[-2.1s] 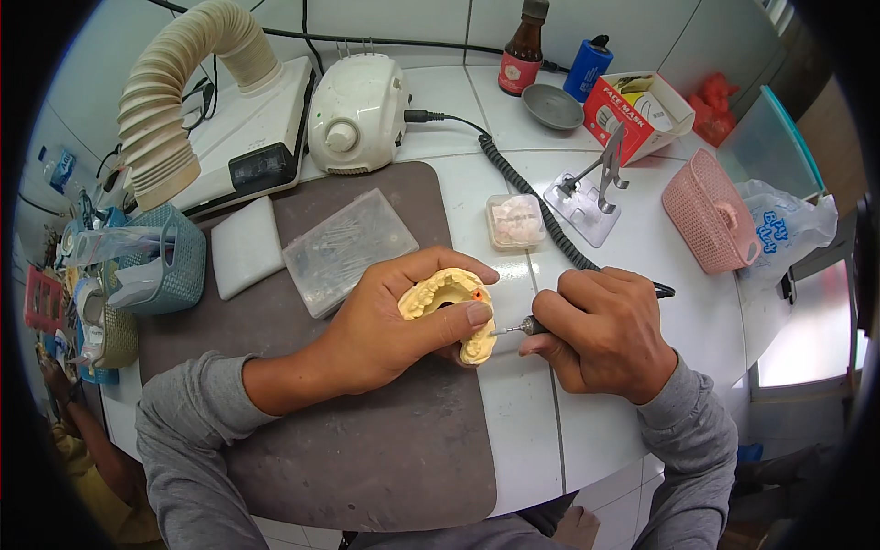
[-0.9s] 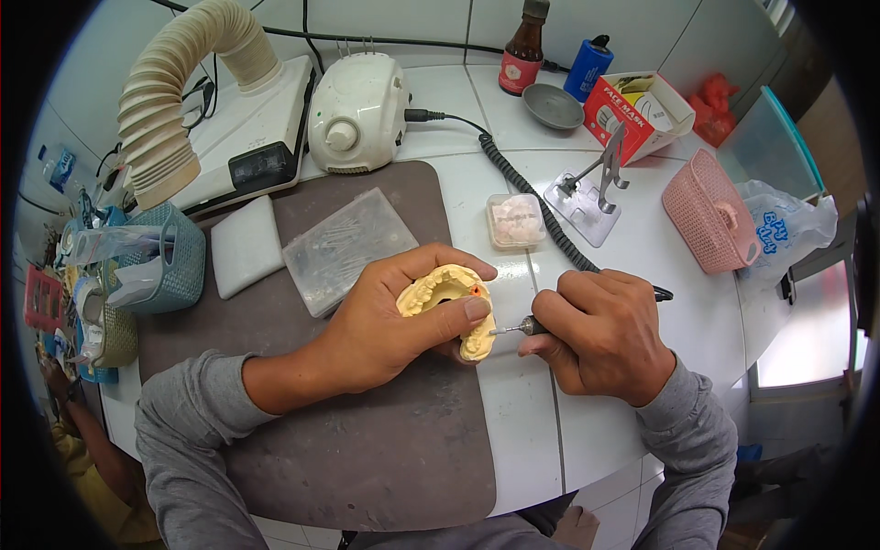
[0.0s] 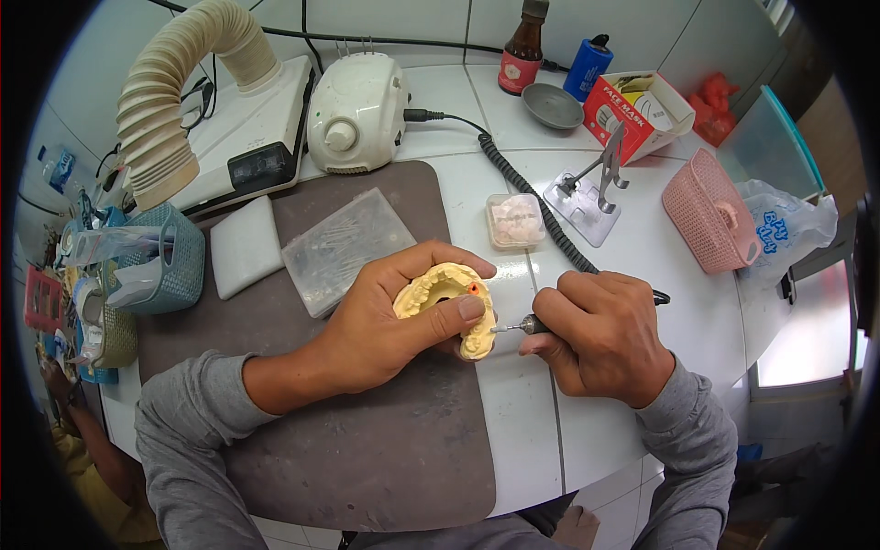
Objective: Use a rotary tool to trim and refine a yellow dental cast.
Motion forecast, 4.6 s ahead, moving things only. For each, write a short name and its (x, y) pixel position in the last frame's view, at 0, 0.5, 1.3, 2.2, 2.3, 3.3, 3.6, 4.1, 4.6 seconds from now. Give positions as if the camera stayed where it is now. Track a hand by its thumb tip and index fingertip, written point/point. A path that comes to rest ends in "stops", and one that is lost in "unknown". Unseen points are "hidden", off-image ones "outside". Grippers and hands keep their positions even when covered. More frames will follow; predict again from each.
yellow dental cast: (451, 294) (454, 299) (454, 300) (454, 305) (454, 305) (453, 306) (454, 307) (456, 314) (456, 317)
left hand: (469, 305)/(485, 276) (473, 314)/(489, 281) (473, 312)/(490, 282) (474, 319)/(488, 294) (473, 319)/(488, 294) (476, 323)/(493, 299) (478, 323)/(493, 299) (481, 329)/(497, 308) (484, 337)/(498, 313)

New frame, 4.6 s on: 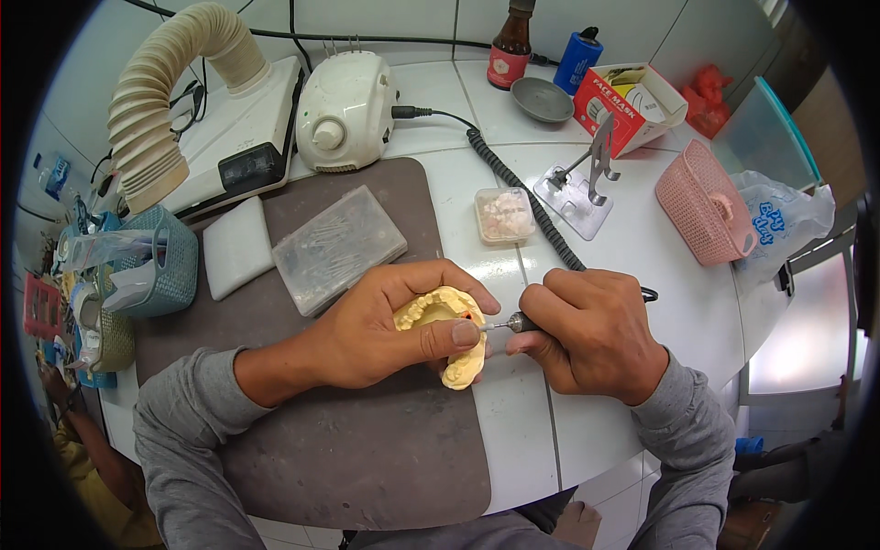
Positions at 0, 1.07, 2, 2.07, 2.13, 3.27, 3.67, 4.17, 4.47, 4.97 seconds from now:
yellow dental cast: (445, 313) (447, 318) (443, 313) (442, 312) (444, 310) (449, 297) (437, 292) (443, 287) (449, 297) (448, 296)
rotary tool handpiece with coiled cord: hidden (522, 321) (522, 326) (521, 331) (521, 334) (530, 296) (524, 292) stops
left hand: (473, 332)/(488, 309) (474, 338)/(489, 312) (471, 329)/(485, 306) (470, 328)/(485, 306) (470, 327)/(484, 305) (448, 298)/(471, 273) (437, 300)/(448, 248) (450, 313)/(452, 252) (457, 325)/(461, 275) (456, 323)/(462, 268)

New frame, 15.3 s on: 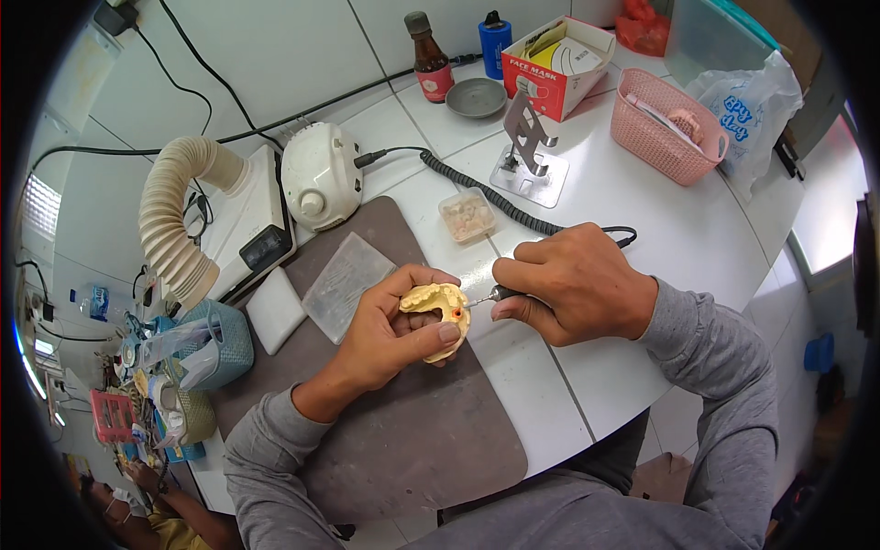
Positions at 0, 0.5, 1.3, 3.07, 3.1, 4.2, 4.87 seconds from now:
left hand: (455, 330)/(453, 288) (454, 330)/(456, 287) (456, 327)/(453, 283) (461, 353)/(453, 273) stops

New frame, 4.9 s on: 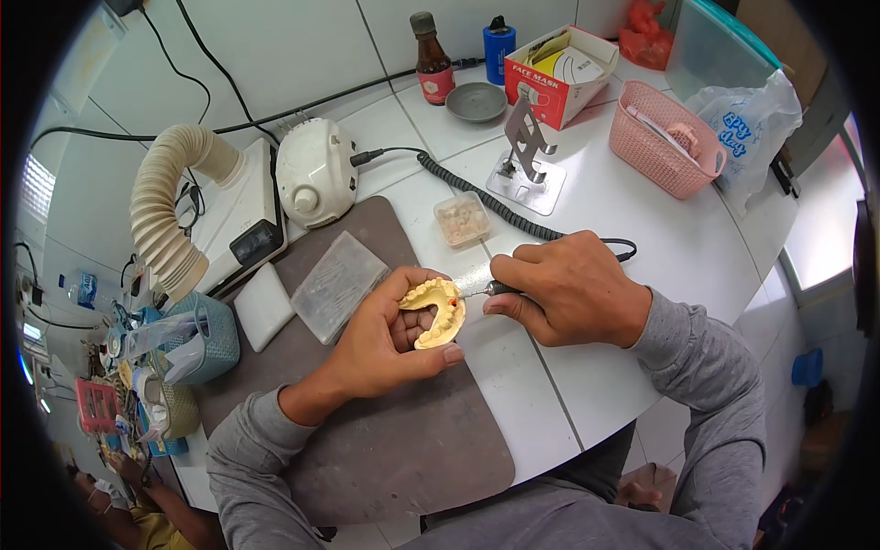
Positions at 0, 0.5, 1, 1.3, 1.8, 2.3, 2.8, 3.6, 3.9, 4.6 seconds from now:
yellow dental cast: (444, 307) (443, 307) (443, 308) (442, 305) (437, 277) (416, 265) (433, 268) (422, 276) (425, 279) (434, 286)
rotary tool handpiece with coiled cord: (498, 287) (498, 289) (498, 289) (500, 278) (514, 230) (510, 226) (509, 243) (492, 262) (488, 268) (500, 249)
left hand: (455, 358)/(445, 287) (455, 358)/(446, 285) (455, 357)/(446, 284) (455, 355)/(446, 279) (452, 325)/(437, 235) (437, 294)/(417, 225) (442, 301)/(423, 225) (437, 312)/(417, 250) (441, 313)/(420, 249) (444, 311)/(430, 266)
right hand: (491, 309)/(520, 284) (490, 310)/(517, 285) (490, 311)/(517, 286) (492, 299)/(521, 276) (494, 247)/(524, 232) (491, 243)/(522, 227) (487, 259)/(520, 244) (468, 301)/(501, 258) (466, 304)/(502, 265) (471, 279)/(506, 245)

